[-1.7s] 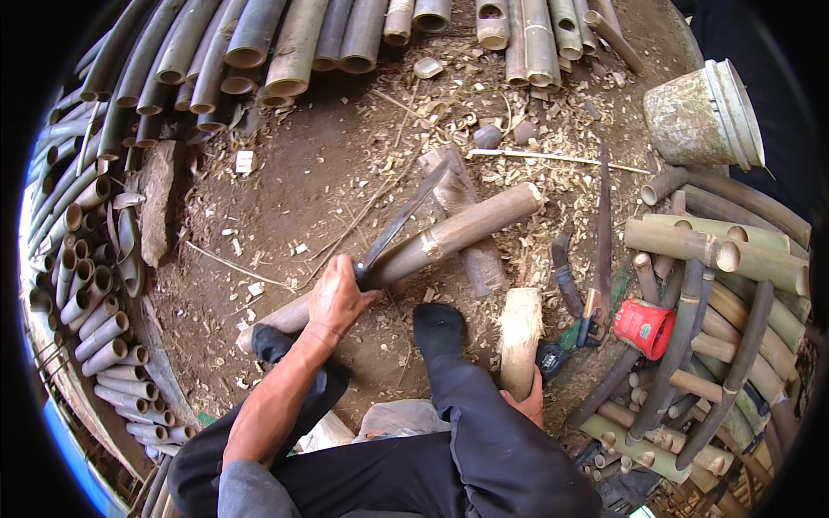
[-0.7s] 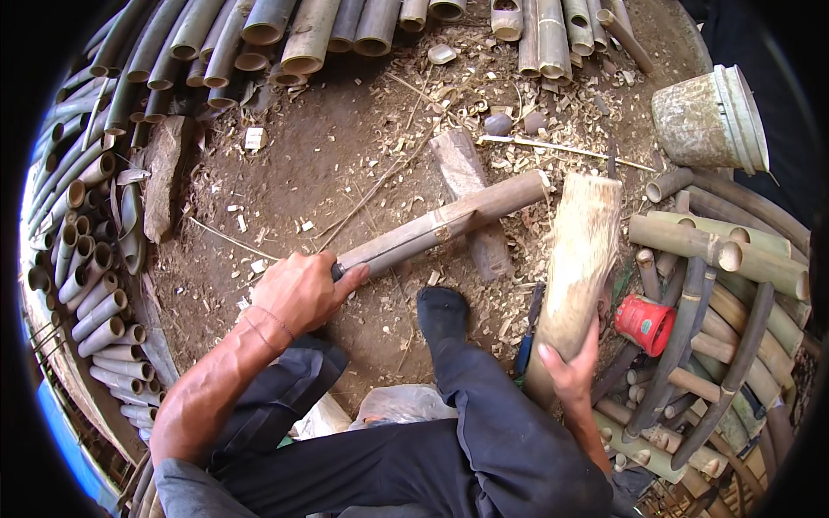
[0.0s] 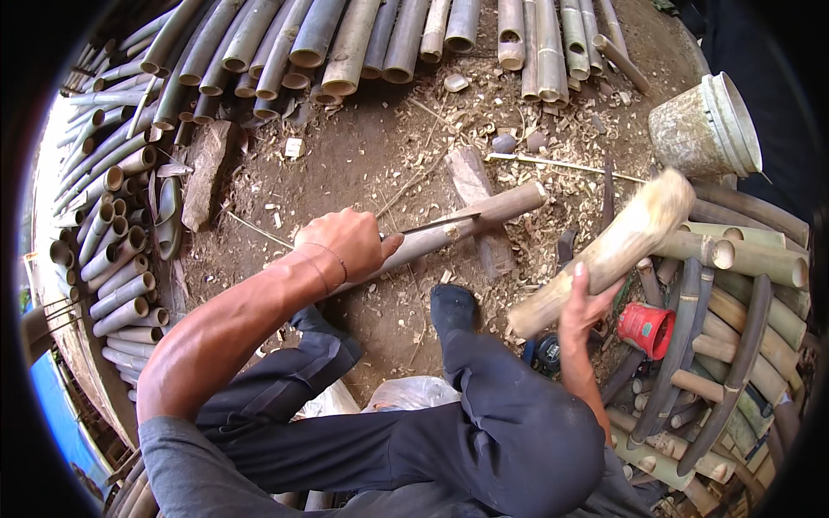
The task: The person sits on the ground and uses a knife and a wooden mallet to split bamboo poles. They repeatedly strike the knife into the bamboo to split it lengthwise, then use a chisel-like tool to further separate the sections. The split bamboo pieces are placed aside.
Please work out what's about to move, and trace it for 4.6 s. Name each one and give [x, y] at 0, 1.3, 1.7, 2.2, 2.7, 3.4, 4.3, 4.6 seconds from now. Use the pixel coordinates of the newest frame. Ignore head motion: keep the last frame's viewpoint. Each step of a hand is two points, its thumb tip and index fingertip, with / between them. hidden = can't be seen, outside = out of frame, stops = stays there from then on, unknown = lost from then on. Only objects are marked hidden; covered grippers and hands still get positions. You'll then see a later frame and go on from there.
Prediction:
brown bamboo pole: [414, 245] [414, 245] [414, 245] [455, 121] [427, 17] [455, 4] [472, 138] [432, 254]
long knife with dark handle: [408, 232] [410, 233] [415, 235] [378, 91] [353, 114] [371, 200] [322, 238] [332, 274]
wooden log mallet: [606, 256] [493, 246] [495, 246] [693, 241] hidden [410, 70] [573, 172] [522, 229]
left hand: [399, 240]/[356, 251] [407, 235]/[371, 233] [408, 240]/[373, 240] [370, 132]/[308, 176] [371, 161]/[333, 183] [376, 232]/[340, 234] [315, 258]/[276, 271] [325, 302]/[295, 286]
right hand: [560, 273]/[611, 257] [511, 304]/[549, 258] [509, 309]/[546, 264] [659, 285]/[702, 242] unknown

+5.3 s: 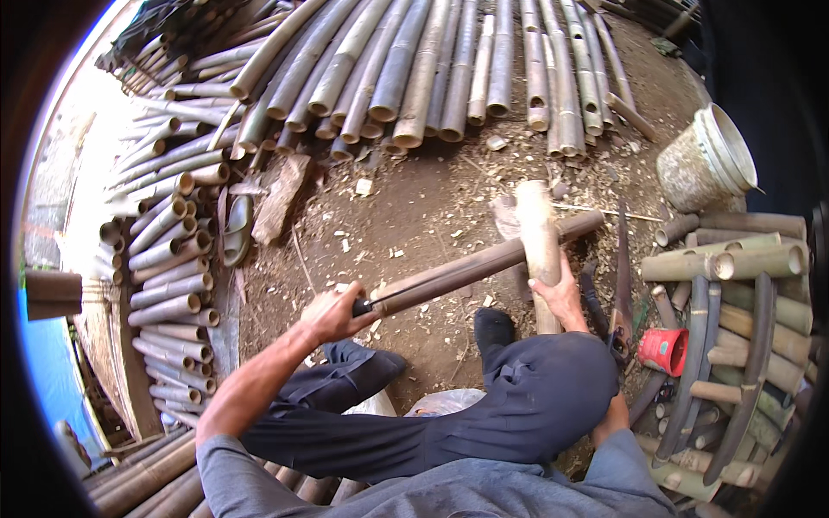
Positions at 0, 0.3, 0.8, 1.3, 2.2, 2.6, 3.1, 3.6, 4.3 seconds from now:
brown bamboo pole: [473, 268] [504, 260] [509, 258] [474, 269] stops
long knife with dark handle: [382, 299] [409, 250] [485, 257] [440, 269] [460, 271] [463, 266] [466, 257] [476, 254] [479, 255]
wooden log mallet: [541, 253] [528, 253] [625, 302] [609, 313] [598, 315] [592, 290] [556, 264] [572, 258] [564, 262]
left hand: [382, 311]/[365, 295] [408, 284]/[387, 269] [472, 289]/[458, 267] [431, 291]/[419, 275] [455, 283]/[431, 285] [454, 275]/[430, 281] [456, 262]/[428, 268] [464, 264]/[432, 268] [467, 250]/[440, 251]
right hand: [533, 284]/[559, 248] [519, 285]/[549, 249] [595, 345]/[627, 325] [582, 353]/[615, 333] [575, 357]/[605, 337] [571, 333]/[607, 301] [567, 300]/[603, 266] [569, 302]/[605, 267] [566, 308]/[594, 267]

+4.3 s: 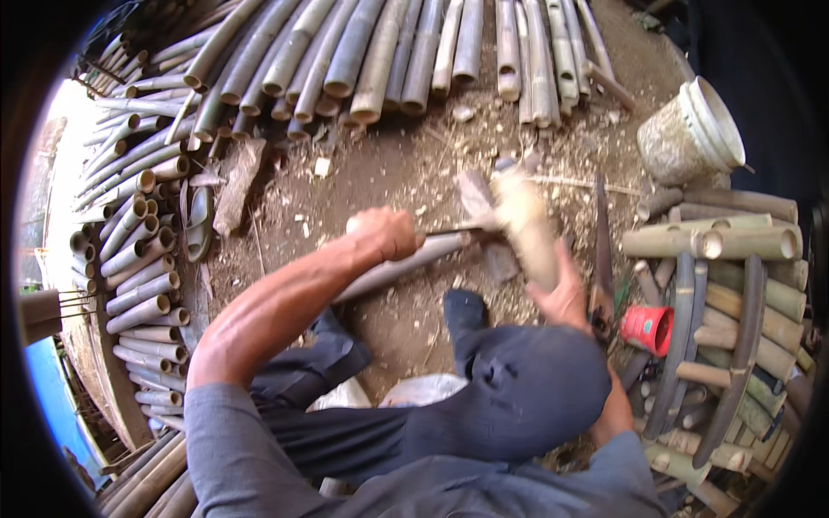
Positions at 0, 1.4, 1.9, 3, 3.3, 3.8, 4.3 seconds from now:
brown bamboo pole: [421, 254] [393, 69] [396, 74] [404, 64] [383, 88] [360, 85] [298, 143]
long knife with dark handle: [434, 233] [358, 154] [343, 180] [369, 223] [372, 234] [444, 223] [399, 235]
wooden log mallet: [530, 236] hidden outside [378, 148] [507, 196] [536, 246] [536, 246]
left hand: [419, 228]/[391, 231] [380, 196]/[359, 214] [352, 225]/[329, 247] [379, 248]/[358, 265] [382, 265]/[369, 284] [376, 105]/[313, 98] [298, 102]/[270, 104]

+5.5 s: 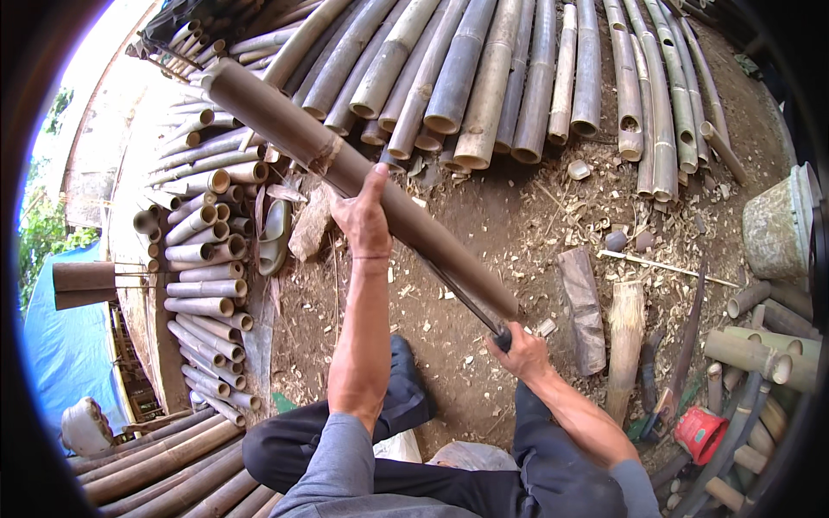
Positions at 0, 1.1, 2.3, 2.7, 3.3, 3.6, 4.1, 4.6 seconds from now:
brown bamboo pole: [376, 197] [387, 203] [659, 300] [650, 326] [650, 316] [648, 361] [611, 284] [479, 327]
long knife with dark handle: [474, 310] [477, 299] [566, 310] [580, 323] [563, 318] [535, 321] [516, 329] [625, 410]
left hand: [381, 165]/[353, 159] [376, 165]/[363, 164] [659, 332]/[659, 262] [664, 354]/[683, 279] [674, 348]/[683, 284] [667, 388]/[696, 331] [654, 304]/[659, 245] [508, 341]/[507, 310]
right hand: [487, 341]/[507, 333] [487, 326]/[503, 312] [566, 397]/[577, 383] [569, 385]/[576, 382] [552, 382]/[557, 380] [532, 374]/[539, 372] [547, 395]/[557, 391] [604, 446]/[608, 446]

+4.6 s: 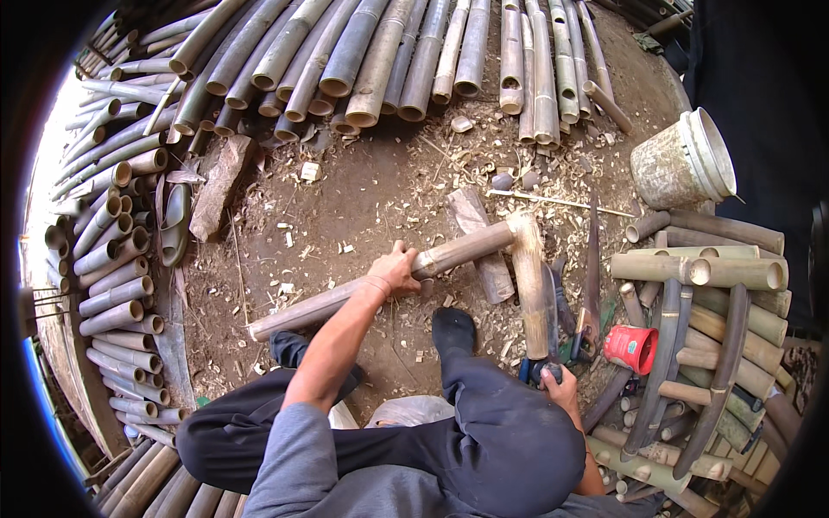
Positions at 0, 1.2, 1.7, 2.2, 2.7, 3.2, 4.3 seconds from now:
long knife with dark handle: [552, 334] [476, 324] [473, 331] [468, 322] [472, 316] [480, 311] [558, 259]
left hand: [419, 286]/[413, 258] [369, 303]/[362, 282] [390, 293]/[375, 278] [391, 292]/[377, 273] [392, 293]/[380, 274] [390, 290]/[382, 275] [375, 304]/[370, 272]
right hand: [541, 371]/[545, 372] [487, 359]/[503, 347] [485, 373]/[499, 358] [477, 358]/[486, 348] [479, 350]/[493, 346] [486, 345]/[500, 341] [549, 285]/[559, 274]

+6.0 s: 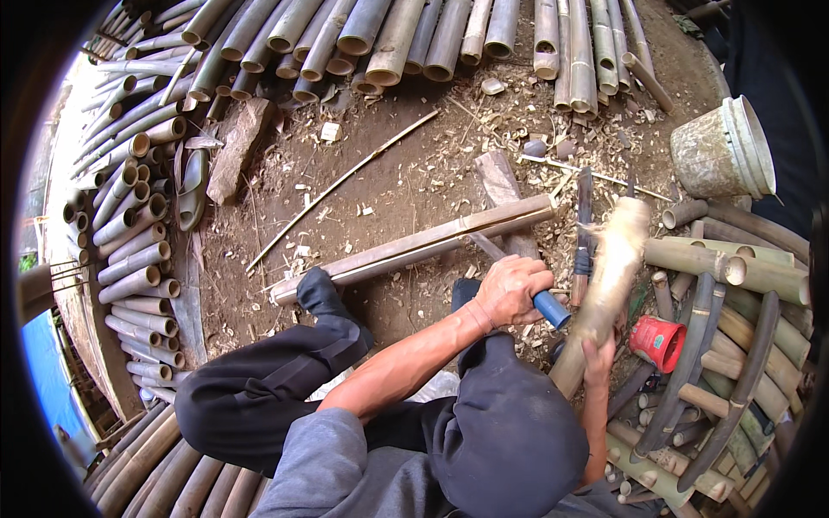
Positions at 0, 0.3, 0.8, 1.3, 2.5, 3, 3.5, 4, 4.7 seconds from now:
wooden log mallet: [604, 293] [671, 349] [653, 319] [549, 261] [614, 183] [641, 131] [580, 241] [581, 277] [596, 274]
blue-handled chisel: [521, 280] [513, 276] [512, 262] [498, 251] [471, 198] [486, 207] [417, 229] [413, 249] [408, 238]
left hand: [558, 303]/[538, 291] [547, 292]/[530, 285] [536, 272]/[525, 264] [518, 258]/[514, 247] [503, 185]/[490, 199] [514, 199]/[502, 205] [449, 204]/[446, 219] [445, 213]/[443, 231] [445, 202]/[442, 221]
right hand: [583, 340]/[602, 313] [615, 392]/[638, 339] [563, 375]/[601, 324] [545, 338]/[582, 277] [603, 287]/[614, 223] [607, 230]/[651, 143] [565, 277]/[589, 234] [556, 328]/[591, 288] [576, 310]/[607, 283]

